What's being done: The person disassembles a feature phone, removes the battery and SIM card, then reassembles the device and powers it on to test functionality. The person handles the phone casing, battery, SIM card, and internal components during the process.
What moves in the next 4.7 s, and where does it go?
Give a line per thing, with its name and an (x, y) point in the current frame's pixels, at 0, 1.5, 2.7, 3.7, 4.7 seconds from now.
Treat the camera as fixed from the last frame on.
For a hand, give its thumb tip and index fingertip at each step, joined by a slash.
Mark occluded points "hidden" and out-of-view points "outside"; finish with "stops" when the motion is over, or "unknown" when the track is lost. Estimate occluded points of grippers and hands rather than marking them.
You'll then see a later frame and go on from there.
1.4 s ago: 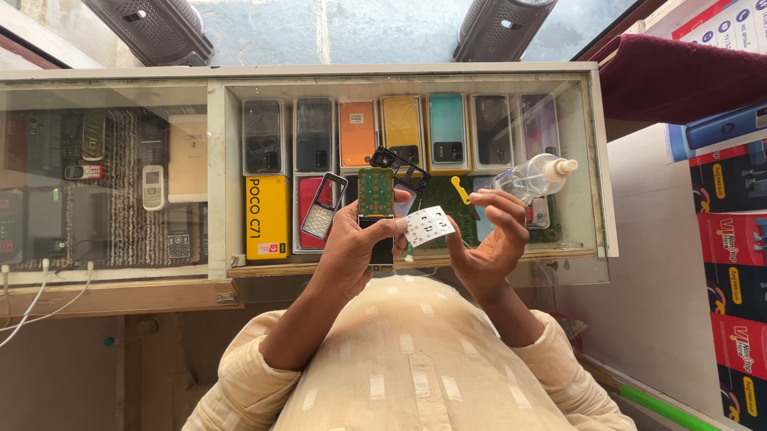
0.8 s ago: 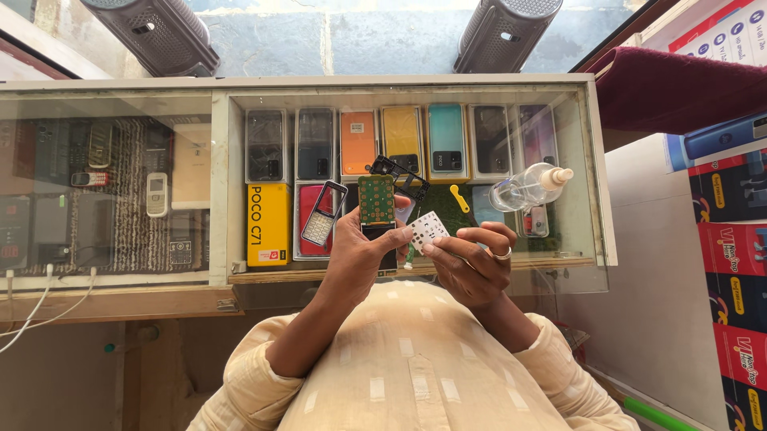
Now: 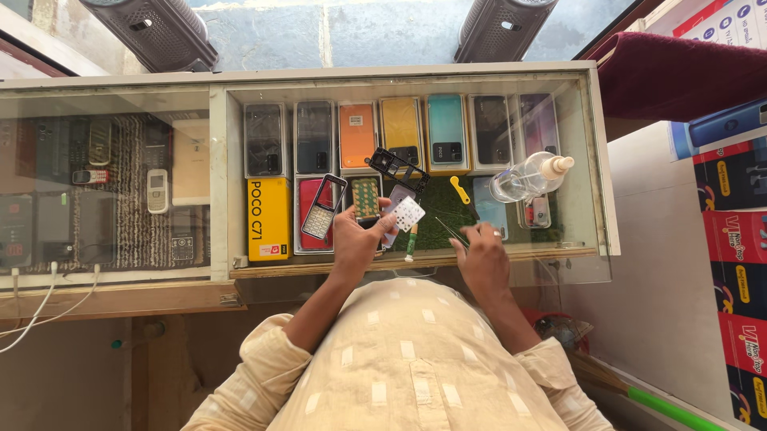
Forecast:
phone circuit board with screen: (368, 206) (419, 196) (422, 195) stops
white keypad dome sheet: (407, 214) (438, 219) stops
metal tweezers: (452, 232) (472, 261) stops
left hand: (394, 216)/(391, 203) (430, 209)/(420, 191) stops
right hand: (452, 241)/(462, 232) (437, 242)/(442, 239) (437, 239)/(442, 237) stops

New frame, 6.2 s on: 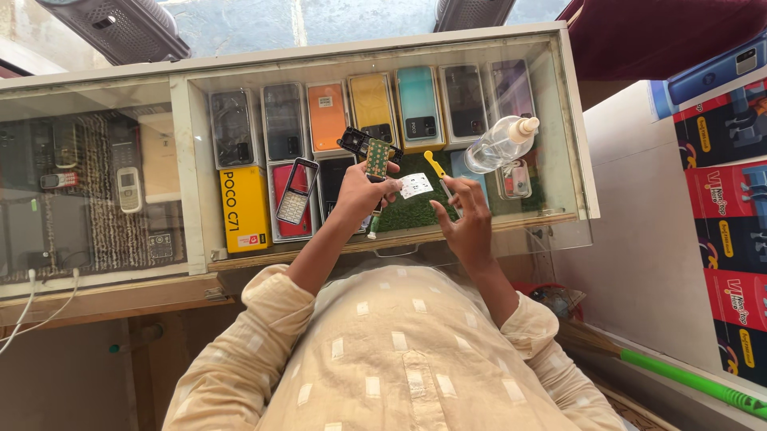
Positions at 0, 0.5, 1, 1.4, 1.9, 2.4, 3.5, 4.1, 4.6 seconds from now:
phone circuit board with screen: (375, 170) (362, 192) (361, 205) (372, 214) (377, 207) (377, 187) (406, 163) stops
white keypad dome sheet: (415, 184) (452, 166) (414, 182) (382, 192) (381, 183) (384, 160) (450, 108) (426, 119) (420, 124)
metal tweezers: (451, 196) (421, 228) stops
left hand: (401, 183)/(398, 171) (369, 175)/(389, 180) (335, 190)/(388, 199) (347, 199)/(395, 202) (348, 193)/(399, 202) (347, 172)/(406, 191) (346, 167)/(405, 52) (364, 157)/(410, 69) (391, 157)/(409, 82)
right hand: (433, 201)/(444, 179) (458, 174)/(468, 163) (425, 174)/(427, 178) (389, 185)/(399, 181) (390, 173)/(397, 170) (397, 149)/(405, 138) (484, 84)/(510, 85) (448, 95)/(465, 76) (437, 100)/(452, 80)

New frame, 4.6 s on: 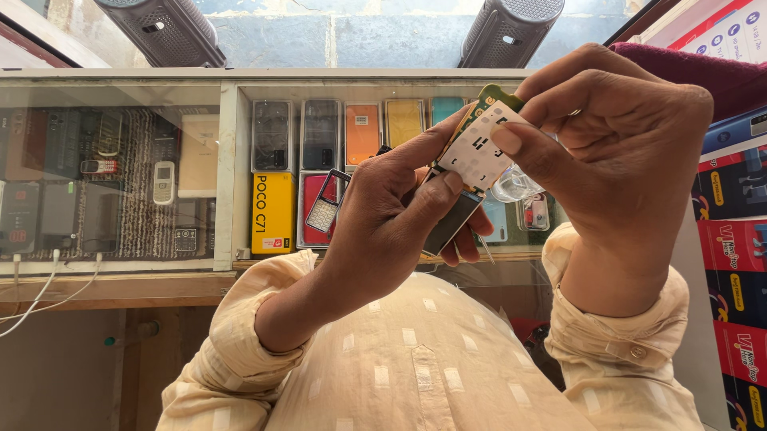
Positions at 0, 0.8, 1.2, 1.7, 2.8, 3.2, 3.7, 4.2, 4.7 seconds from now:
left hand: (450, 174)/(472, 110) (457, 165)/(482, 123) (449, 170)/(479, 124) (427, 180)/(478, 123) (418, 179)/(474, 123) (421, 179)/(474, 124) (437, 179)/(471, 124) stops
right hand: (504, 127)/(518, 111) (502, 127)/(517, 110) (498, 134)/(514, 116) (508, 140)/(515, 135) (507, 132)/(511, 130) (500, 137)/(506, 130) (494, 139)/(503, 130) (494, 141)/(503, 129) (492, 144)/(502, 132)

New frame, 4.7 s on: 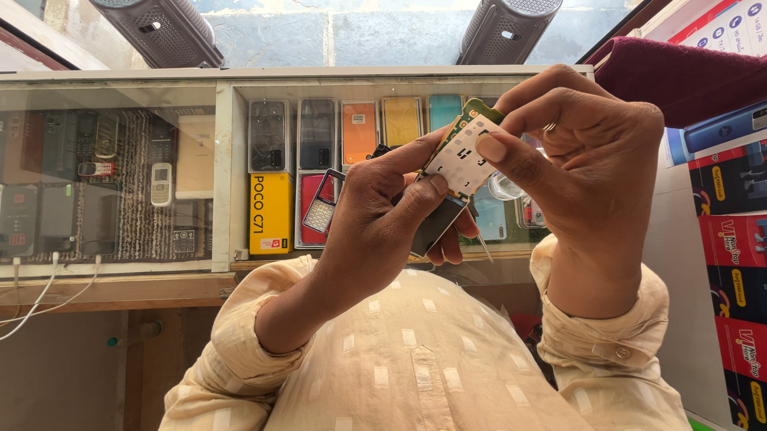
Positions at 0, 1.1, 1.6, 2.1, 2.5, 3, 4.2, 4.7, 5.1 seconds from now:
left hand: (436, 177)/(466, 125) (440, 171)/(466, 124) (432, 176)/(453, 126) (438, 175)/(461, 123) (437, 174)/(462, 120) (440, 171)/(458, 125) (442, 174)/(467, 146) (442, 178)/(471, 142) (438, 180)/(467, 149)
right hand: (485, 144)/(495, 130) (608, 179)/(679, 98) (613, 418)/outside (483, 199)/(509, 117) (469, 188)/(487, 113) (479, 164)/(496, 101) (493, 135)/(504, 133) (493, 140)/(507, 134) (486, 135)/(503, 127)

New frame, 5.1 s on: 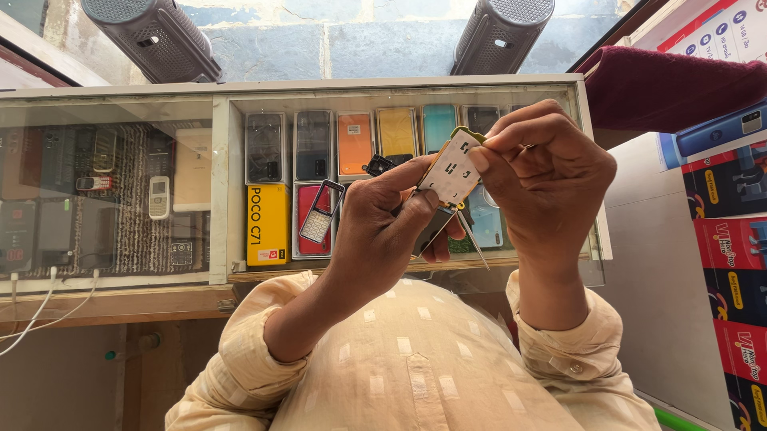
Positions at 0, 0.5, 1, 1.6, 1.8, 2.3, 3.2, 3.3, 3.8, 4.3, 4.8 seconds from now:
phone circuit board with screen: (442, 201) (444, 198) (442, 198) (442, 200) (441, 200) (434, 199) (419, 197) (420, 197) (421, 200) (412, 203) (414, 202)
white keypad dome sheet: (453, 169) (455, 170) (450, 171) (453, 173) (451, 171) (444, 177) (429, 168) (430, 168) (430, 169) (421, 172) (424, 172)
left hand: (430, 191)/(459, 160) (431, 186)/(463, 170) (436, 184)/(459, 170) (447, 180)/(459, 196) (444, 180)/(457, 195) (440, 172)/(453, 191) (422, 167)/(440, 175) (425, 169)/(439, 176) (427, 174)/(441, 183) (392, 187)/(427, 190) (388, 187)/(431, 192)
right hand: (476, 148)/(492, 140) (471, 151)/(474, 133) (458, 150)/(466, 137) (455, 159)/(463, 143) (462, 154)/(465, 139) (449, 151)/(452, 146) (459, 159)/(455, 141) (457, 162)/(455, 143) (455, 157)/(458, 145) (417, 194)/(425, 161) (415, 190)/(423, 170)

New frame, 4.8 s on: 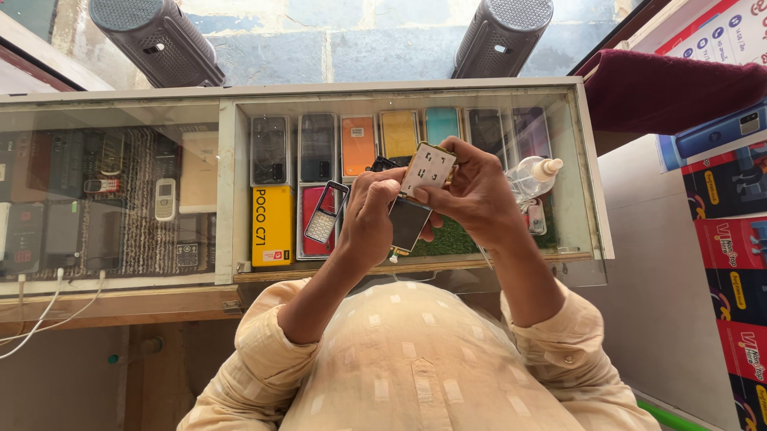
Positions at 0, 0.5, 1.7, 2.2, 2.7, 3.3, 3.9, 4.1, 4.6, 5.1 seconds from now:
phone circuit board with screen: (418, 200) (421, 199) (371, 211) (389, 234) (433, 184) (403, 179) (401, 175) (390, 196) (394, 226) (446, 235)
white keypad dome sheet: (428, 171) (433, 171) (384, 224) (402, 246) (444, 196) (414, 186) (412, 184) (405, 204) (406, 241) (450, 251)
left hand: (393, 185)/(435, 191) (398, 184)/(430, 199) (325, 183)/(378, 170) (343, 216)/(396, 205) (319, 208)/(327, 198) (337, 213)/(345, 207) (331, 204)/(327, 194) (350, 183)/(363, 177) (368, 191)/(378, 201) (342, 225)/(315, 193)
right hand: (419, 189)/(427, 169) (409, 188)/(423, 174) (402, 225)/(401, 221) (389, 251)/(397, 222) (427, 194)/(437, 171) (395, 188)/(404, 161) (396, 187)/(403, 159) (389, 209)/(394, 178) (398, 213)/(391, 218) (446, 226)/(452, 220)

